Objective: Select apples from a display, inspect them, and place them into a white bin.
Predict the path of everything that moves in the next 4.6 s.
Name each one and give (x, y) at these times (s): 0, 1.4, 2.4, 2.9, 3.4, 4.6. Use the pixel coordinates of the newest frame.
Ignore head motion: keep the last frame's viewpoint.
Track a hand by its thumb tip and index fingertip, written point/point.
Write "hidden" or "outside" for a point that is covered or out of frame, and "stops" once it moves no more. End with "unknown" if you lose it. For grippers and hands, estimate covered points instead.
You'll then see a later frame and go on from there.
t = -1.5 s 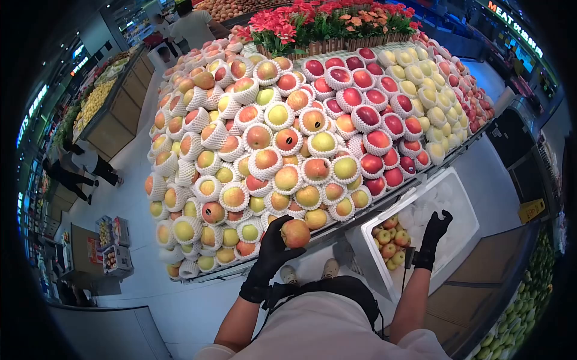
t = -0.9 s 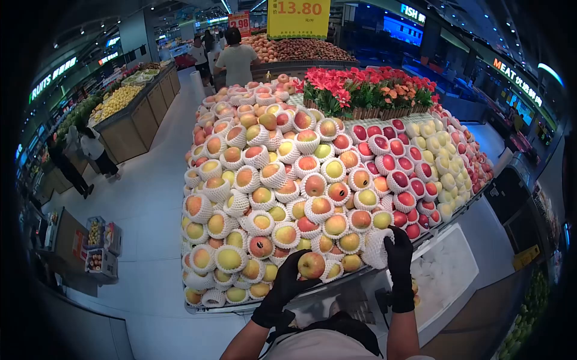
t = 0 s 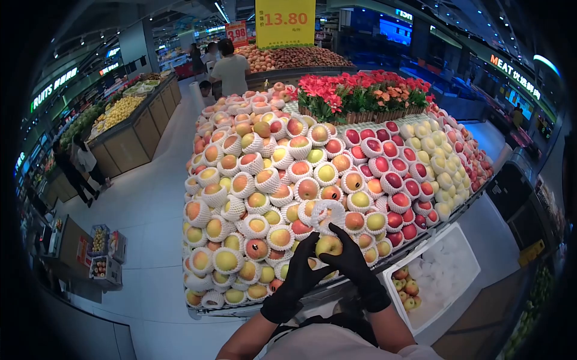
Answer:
red-yellow apple: (328, 247) (337, 244) (325, 235) (319, 239) stops
white foam net sleeve: (326, 216) (333, 231) (321, 230) (320, 234) (316, 239) (313, 235)
left hand: (333, 266)/(318, 236) (315, 258)/(330, 241) (318, 245)/(315, 228) (317, 249)/(314, 232) (310, 250)/(317, 239) (306, 243)/(300, 226)
right hand: (320, 257)/(331, 227) (325, 254)/(336, 233) (328, 249)/(333, 228) (322, 246)/(327, 227) (331, 237)/(328, 237) (311, 254)/(325, 223)

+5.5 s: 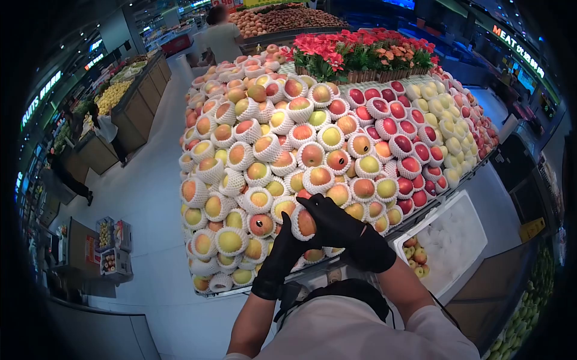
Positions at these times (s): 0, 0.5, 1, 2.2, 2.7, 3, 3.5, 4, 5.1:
red-yellow apple: (306, 222) (298, 151) (271, 117) stops
white foam net sleeve: (302, 222) (295, 151) (269, 119) (270, 123) stops
left hand: (325, 238)/(308, 209) (263, 220)/(288, 213) (249, 234)/(271, 223) (235, 238)/(255, 228) (245, 240)/(259, 234) (259, 239)/(266, 238) (315, 240)/(317, 229) (372, 235)/(375, 233) (390, 245)/(392, 248)
right hand: (306, 241)/(299, 200) (302, 168)/(296, 136) (280, 122)/(269, 107) (295, 131)/(287, 121) (345, 196)/(345, 192) (364, 219)/(367, 221) (402, 262)/(403, 262) (425, 271)/(426, 272) (417, 255)/(426, 249)

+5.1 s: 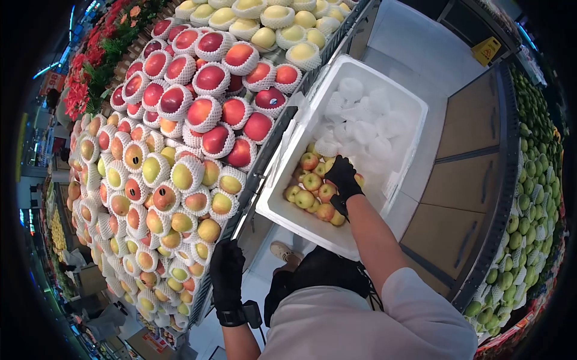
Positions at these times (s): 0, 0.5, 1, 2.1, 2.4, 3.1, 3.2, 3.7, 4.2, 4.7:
yellow-green apple with red blush: (333, 166) (320, 175) (224, 238) (148, 266) (141, 270) (123, 287) (126, 285) (124, 284) (129, 285) (133, 283)
left hand: (222, 246)/(231, 243) (225, 239)/(239, 233) (211, 250)/(214, 222) (143, 276)/(147, 261) (142, 285)/(129, 266) (139, 303)/(114, 284) (142, 303)/(116, 283) (141, 303)/(115, 280) (140, 303)/(117, 278) (132, 296)/(121, 276)
right hand: (328, 176)/(338, 160) (314, 193)/(322, 163) (227, 254)/(215, 217) (155, 282)/(149, 247) (153, 279)/(145, 248) (140, 303)/(115, 269) (144, 300)/(121, 264) (142, 298)/(121, 265) (141, 293)/(125, 268) (146, 286)/(129, 263)

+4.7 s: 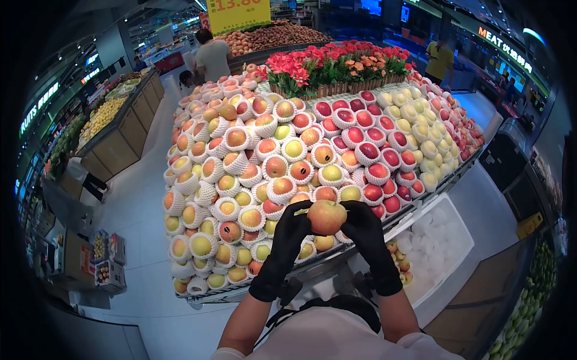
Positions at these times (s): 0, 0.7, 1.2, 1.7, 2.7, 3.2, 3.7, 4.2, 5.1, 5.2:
yellow-green apple with red blush: (326, 217) (331, 222) (341, 222) (363, 229) (361, 247) (356, 250) (340, 247) (300, 244) (306, 218) (303, 221)
white foam net sleeve: hidden hidden hidden hidden hidden (437, 222) (429, 205) (345, 202) (302, 189) (296, 192)
left hand: (310, 223)/(307, 204) (313, 219)/(319, 227) (349, 243)/(335, 207) (370, 247)/(361, 214) (368, 263)/(357, 235) (364, 265)/(350, 238) (349, 264)/(336, 234) (309, 261)/(293, 230) (293, 219)/(292, 202) (291, 213)/(290, 198)
right hand: (340, 226)/(342, 204) (349, 218)/(345, 219) (352, 233)/(358, 210) (389, 240)/(386, 232) (430, 224)/(443, 212) (442, 219)/(443, 219) (434, 212)/(432, 204) (351, 212)/(350, 208) (302, 231)/(306, 201) (300, 234)/(302, 204)

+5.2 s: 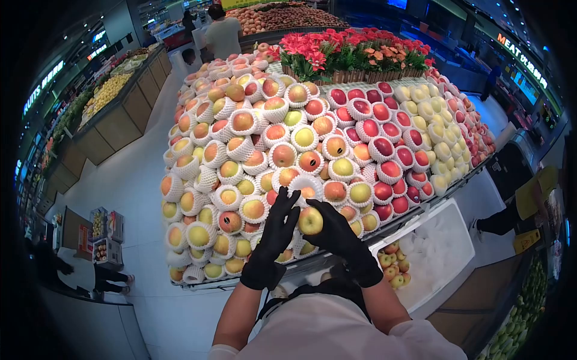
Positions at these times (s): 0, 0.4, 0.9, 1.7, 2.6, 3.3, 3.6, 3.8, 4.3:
yellow-green apple with red blush: (310, 220) (309, 222) (304, 216) (315, 203) (298, 211) (300, 218) (306, 212) (306, 207) (303, 205)
white foam net sleeve: (306, 189) (285, 195) (293, 192) (304, 202) (295, 205) (301, 214) (306, 209) (306, 204) (303, 205)
left hand: (298, 212)/(298, 195) (285, 207)/(278, 190) (299, 218)/(294, 190) (299, 224)/(295, 195) (294, 216)/(281, 189) (304, 221)/(286, 191) (305, 222)/(287, 191) (306, 220)/(295, 198) (301, 213)/(294, 196)
right hand: (306, 235)/(311, 202) (301, 240)/(307, 206) (296, 233)/(303, 202) (303, 219)/(321, 183) (313, 205)/(312, 197) (319, 203)/(321, 193) (315, 206)/(314, 194) (320, 203)/(318, 190) (319, 201)/(314, 196)

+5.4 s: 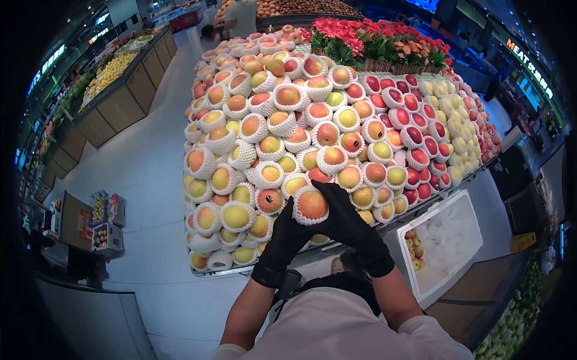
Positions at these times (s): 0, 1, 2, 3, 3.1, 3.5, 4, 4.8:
yellow-green apple with red blush: (312, 205) (294, 160) stops
white foam net sleeve: (310, 206) (291, 161) (297, 160) stops
red-streaked apple: hidden hidden hidden hidden hidden (426, 253) (414, 255) (432, 243)
left hand: (321, 220)/(312, 197) (266, 219)/(275, 207) (303, 229)/(307, 221) (369, 228)/(370, 230) (373, 226)/(374, 230) (390, 226)/(392, 229) (386, 221)/(391, 219) (400, 213)/(409, 218)
right hand: (307, 225)/(317, 183) (299, 174)/(289, 145) (374, 229)/(372, 239) (420, 259)/(419, 258) (426, 258)/(427, 258) (434, 252)/(433, 250) (410, 260)/(413, 255) (425, 250)/(430, 241)

